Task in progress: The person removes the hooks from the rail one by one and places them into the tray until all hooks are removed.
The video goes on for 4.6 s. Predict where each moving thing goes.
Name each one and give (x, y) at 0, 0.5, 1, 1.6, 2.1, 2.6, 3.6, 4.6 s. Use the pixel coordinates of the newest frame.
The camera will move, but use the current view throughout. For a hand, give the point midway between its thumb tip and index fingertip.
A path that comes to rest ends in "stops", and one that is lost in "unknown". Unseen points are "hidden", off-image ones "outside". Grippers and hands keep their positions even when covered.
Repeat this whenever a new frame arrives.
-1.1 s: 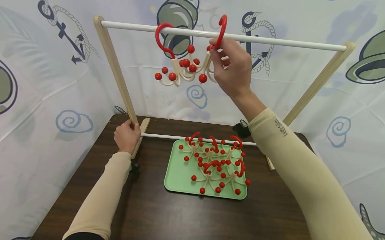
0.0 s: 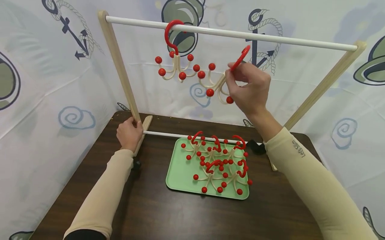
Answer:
red and cream multi-prong hook: (223, 79) (183, 141) (180, 152) (182, 152) (184, 155) stops
red and cream multi-prong hook: (176, 57) (176, 57) (176, 57) (176, 57) (176, 57) (176, 57) (177, 58) (190, 47)
right hand: (220, 70) (179, 136) (174, 149) (179, 149) (182, 153) (188, 143) (169, 53) (184, 40)

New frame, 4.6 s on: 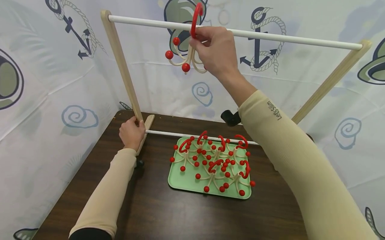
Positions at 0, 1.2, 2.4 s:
red and cream multi-prong hook: (192, 45) (182, 175) (189, 173)
right hand: (185, 38) (177, 172) (186, 171)

